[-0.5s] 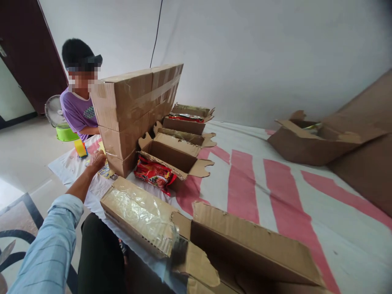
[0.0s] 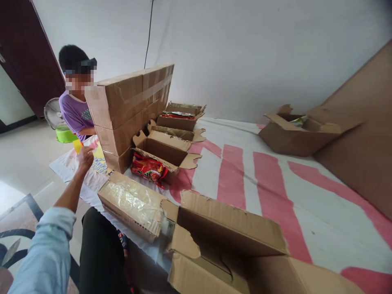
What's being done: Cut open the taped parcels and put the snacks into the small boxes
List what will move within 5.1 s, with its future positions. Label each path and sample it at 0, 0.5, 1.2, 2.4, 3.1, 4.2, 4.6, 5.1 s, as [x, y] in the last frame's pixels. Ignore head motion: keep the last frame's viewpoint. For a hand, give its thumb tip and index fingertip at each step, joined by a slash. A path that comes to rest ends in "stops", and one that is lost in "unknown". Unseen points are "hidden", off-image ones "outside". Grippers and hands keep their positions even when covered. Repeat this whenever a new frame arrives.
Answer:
open empty cardboard box: [230, 249] [219, 234] [207, 216] [206, 226] [203, 225] [200, 226] [212, 227] [271, 275]
left hand: [99, 150]/[100, 148] [149, 228]/[157, 205] [179, 228]/[189, 220] [179, 235]/[183, 224] [175, 235]/[179, 222] [171, 232]/[178, 220] [176, 237]/[195, 231] unknown

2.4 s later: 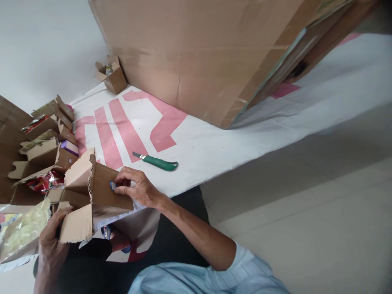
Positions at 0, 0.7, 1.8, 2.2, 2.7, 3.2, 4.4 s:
open empty cardboard box: [92, 196] [93, 196] [94, 198] [95, 193] [109, 191] stops
small blue and white sticker: [113, 186] [114, 187] [117, 189] [135, 187] [92, 218] [69, 242] [62, 238]
left hand: [72, 225]/[72, 215] [73, 226]/[71, 215] [73, 227]/[72, 215] [74, 226]/[78, 211] [93, 234]/[96, 221] [65, 243]/[82, 239] [66, 238]/[67, 241]
right hand: [109, 191]/[114, 187] [112, 194]/[109, 185] [121, 184]/[120, 190] [138, 182]/[138, 187] [98, 208]/[100, 218] [61, 234]/[85, 226] [47, 246]/[72, 241]

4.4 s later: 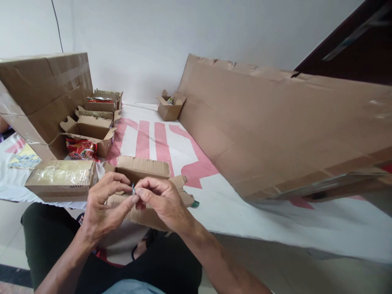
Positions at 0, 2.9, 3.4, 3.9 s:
left hand: [137, 193]/[135, 195] [33, 171]/[39, 172] [47, 164]/[45, 165] [25, 163]/[33, 161]

